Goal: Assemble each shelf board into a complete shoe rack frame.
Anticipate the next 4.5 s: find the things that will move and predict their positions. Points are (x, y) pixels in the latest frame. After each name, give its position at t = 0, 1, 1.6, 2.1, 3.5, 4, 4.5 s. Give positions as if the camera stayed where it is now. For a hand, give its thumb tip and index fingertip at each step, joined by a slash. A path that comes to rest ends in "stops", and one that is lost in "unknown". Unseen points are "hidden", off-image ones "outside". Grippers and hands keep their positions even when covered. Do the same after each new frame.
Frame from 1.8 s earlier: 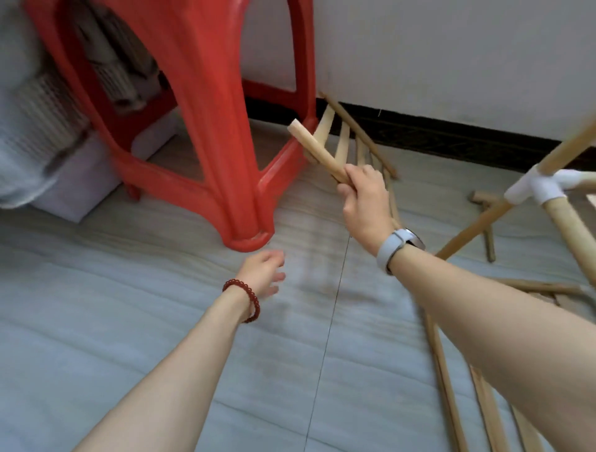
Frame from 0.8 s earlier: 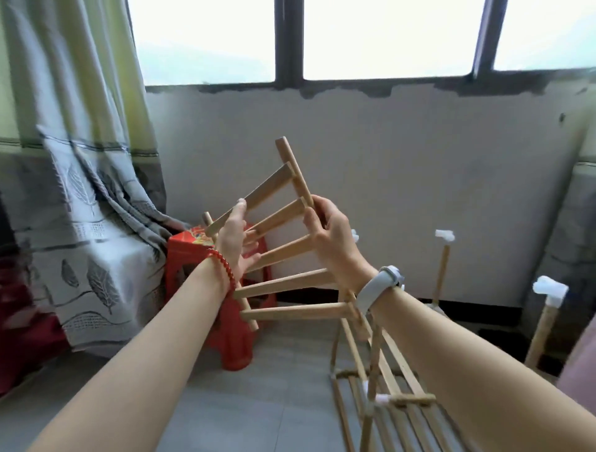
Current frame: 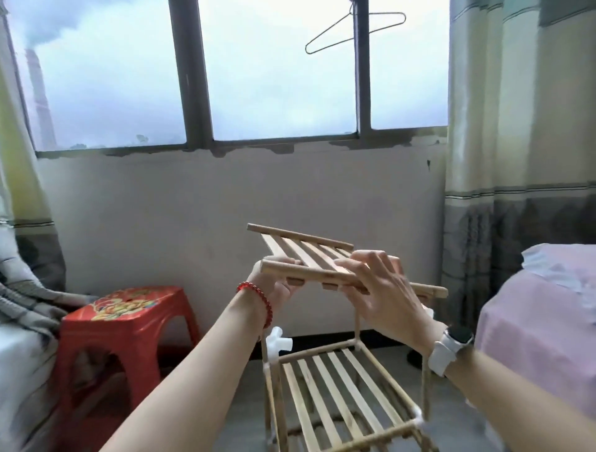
slatted wooden shelf board: (321, 258) (323, 274) (317, 282) (305, 286) (316, 284) (313, 299) (321, 301)
wooden shoe rack frame with white connectors: (340, 396) (335, 393) (305, 403) (293, 403) (313, 400) (327, 400) (331, 401)
left hand: (298, 268)/(300, 260) (281, 319)/(275, 319) (228, 335)/(237, 338) (219, 335)/(228, 336) (253, 324)/(255, 324) (291, 330)/(289, 329) (298, 331)/(296, 330)
right hand: (341, 288)/(340, 262) (359, 296)/(359, 299) (332, 312)/(337, 313) (320, 317)/(327, 319) (330, 320)/(326, 323) (352, 335)/(344, 343) (407, 314)/(400, 318)

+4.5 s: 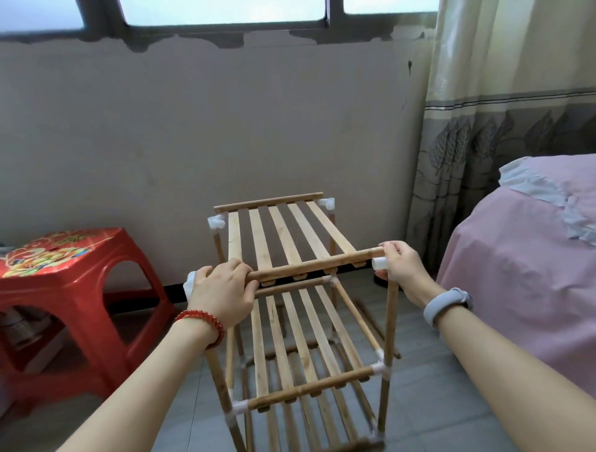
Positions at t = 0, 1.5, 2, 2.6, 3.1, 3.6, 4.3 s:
slatted wooden shelf board: (284, 235) (293, 272) (291, 274) (294, 273) (293, 272) (299, 267) (284, 283)
wooden shoe rack frame with white connectors: (300, 340) (311, 340) (308, 342) (310, 341) (315, 339) (304, 336) (282, 362)
left hand: (256, 273)/(255, 271) (361, 262)/(360, 252) (354, 271)/(355, 262) (351, 265)/(335, 264) (350, 265)/(339, 266) (297, 278)/(287, 252) (313, 304)/(304, 312)
right hand: (385, 241)/(376, 245) (397, 242)/(386, 248) (385, 244)/(377, 251) (390, 244)/(374, 239) (379, 247)/(369, 243) (317, 259)/(310, 256) (329, 250)/(335, 239)

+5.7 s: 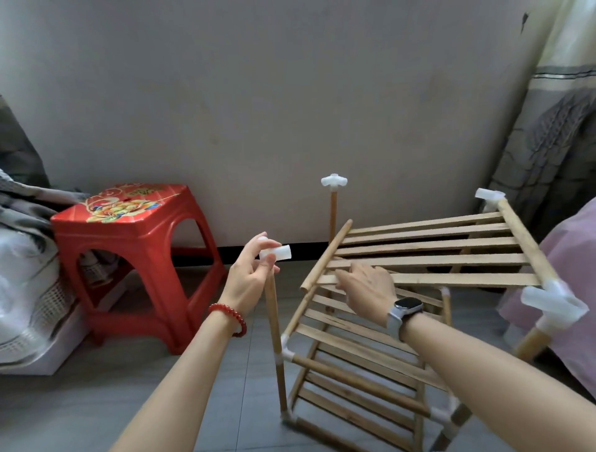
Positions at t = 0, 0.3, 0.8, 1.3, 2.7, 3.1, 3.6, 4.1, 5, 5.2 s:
slatted wooden shelf board: (424, 250) (430, 243) (424, 236) (418, 238) (413, 234) (437, 233) (443, 231) (433, 228) (449, 231) (452, 229)
wooden shoe rack frame with white connectors: (368, 345) (372, 343) (369, 339) (368, 334) (399, 361) (418, 370) (438, 351) (422, 346) (425, 347) (434, 347)
left hand: (273, 252)/(283, 248) (261, 256)/(275, 255) (268, 252)/(281, 242) (273, 244)/(283, 235) (334, 280)/(350, 253) (384, 283)/(386, 271) (396, 246)/(392, 251) (329, 250)/(340, 261) (323, 243)/(330, 245) (340, 247)/(348, 263)
right hand: (339, 280)/(336, 277) (334, 257)/(332, 252) (328, 239)/(330, 243) (320, 238)/(318, 238) (406, 242)/(414, 269) (408, 298)/(402, 280) (478, 288)/(462, 273) (349, 278)/(350, 263) (368, 275)/(363, 265) (388, 280)/(388, 279)

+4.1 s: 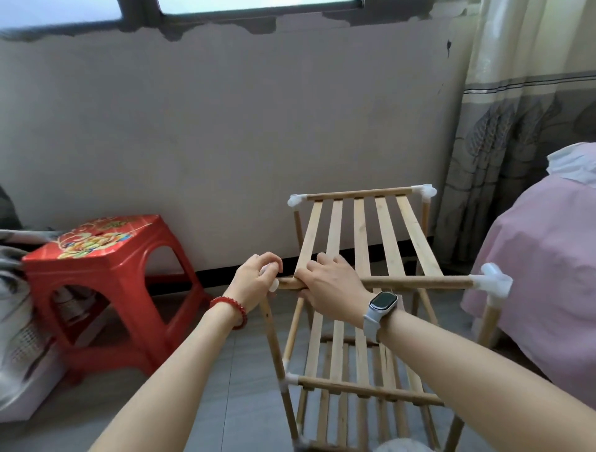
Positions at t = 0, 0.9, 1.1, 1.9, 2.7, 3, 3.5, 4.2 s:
slatted wooden shelf board: (361, 235) (371, 236) (370, 234) (370, 236) (369, 235) (356, 236) (276, 240) (242, 237)
wooden shoe rack frame with white connectors: (359, 340) (361, 341) (364, 339) (361, 333) (371, 332) (365, 334) (288, 338) (249, 344)
left hand: (274, 264)/(283, 272) (269, 258)/(278, 258) (283, 259)/(290, 273) (288, 256)/(279, 274) (288, 259)/(291, 275) (267, 258)/(268, 272) (160, 285)/(161, 279) (218, 271)/(187, 258)
right hand: (293, 287)/(296, 273) (306, 281)/(303, 274) (320, 284)/(323, 284) (318, 263)/(329, 274) (469, 232)/(459, 232) (488, 245)/(470, 243) (383, 249)/(367, 245) (295, 270)/(292, 260)

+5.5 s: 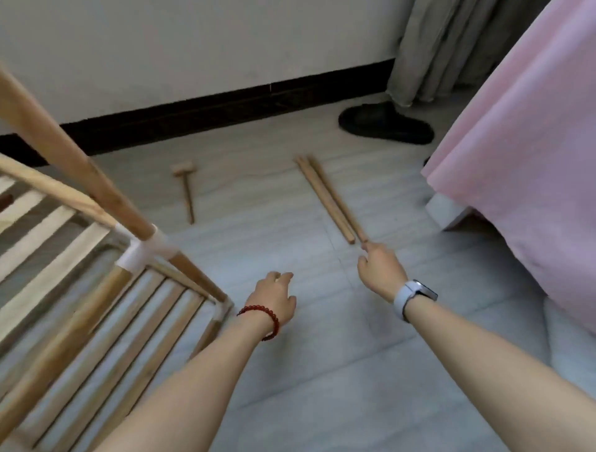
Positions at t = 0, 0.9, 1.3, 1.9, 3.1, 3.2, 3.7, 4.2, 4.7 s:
wooden shoe rack frame with white connectors: (61, 270) (61, 270) (61, 270) outside outside outside outside stops
round wooden rod: (337, 199) (323, 246) (331, 249) hidden hidden hidden hidden hidden hidden
round wooden rod: (326, 200) (315, 252) (266, 289) hidden hidden hidden hidden hidden hidden
left hand: (294, 292)/(290, 269) (279, 308)/(280, 290) (201, 364)/(218, 323) unknown
right hand: (364, 255)/(364, 245) (331, 292)/(332, 297) (360, 369)/(364, 399) unknown

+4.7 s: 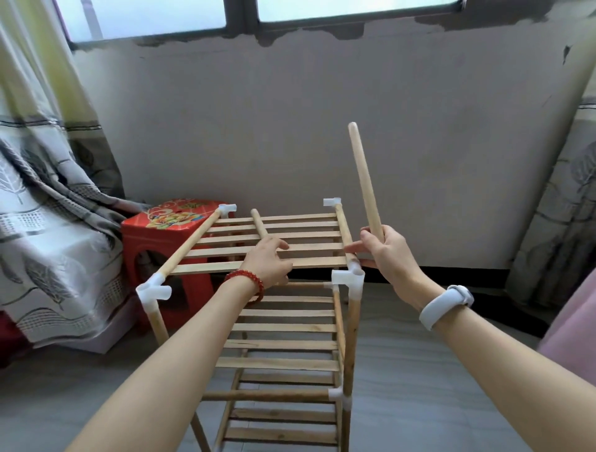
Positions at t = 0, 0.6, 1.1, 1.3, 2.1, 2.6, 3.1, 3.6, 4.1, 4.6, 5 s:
wooden shoe rack frame with white connectors: (279, 336) (279, 336) (277, 339) (268, 346) (265, 357) (260, 357) (258, 357) (299, 353) (301, 352) (300, 346) (285, 348)
round wooden rod: (367, 186) (342, 178) (231, 246) (259, 298) (285, 305) (273, 311) (257, 312) (264, 312) stops
round wooden rod: (264, 237) (327, 242) (327, 242) (327, 242) (327, 242) (327, 242) (327, 242) (327, 242) (327, 242) (303, 237) (282, 242)
left hand: (289, 261)/(291, 248) (291, 231)/(290, 217) (161, 273)/(164, 269) (149, 278)/(164, 272) (147, 290)/(173, 293) (142, 290)/(152, 283) (316, 277)/(320, 260) (383, 277)/(379, 274) (388, 271)/(385, 270) (376, 268)/(390, 249) (314, 281)/(331, 268)
right hand: (362, 228)/(360, 229) (363, 208)/(356, 217) (254, 263)/(256, 265) (268, 306)/(268, 295) (256, 311)/(256, 294) (248, 312)/(241, 296) (374, 308)/(356, 295) (364, 317)/(354, 316) (364, 317)/(357, 314) (390, 282)/(374, 279) (364, 259)/(366, 241)

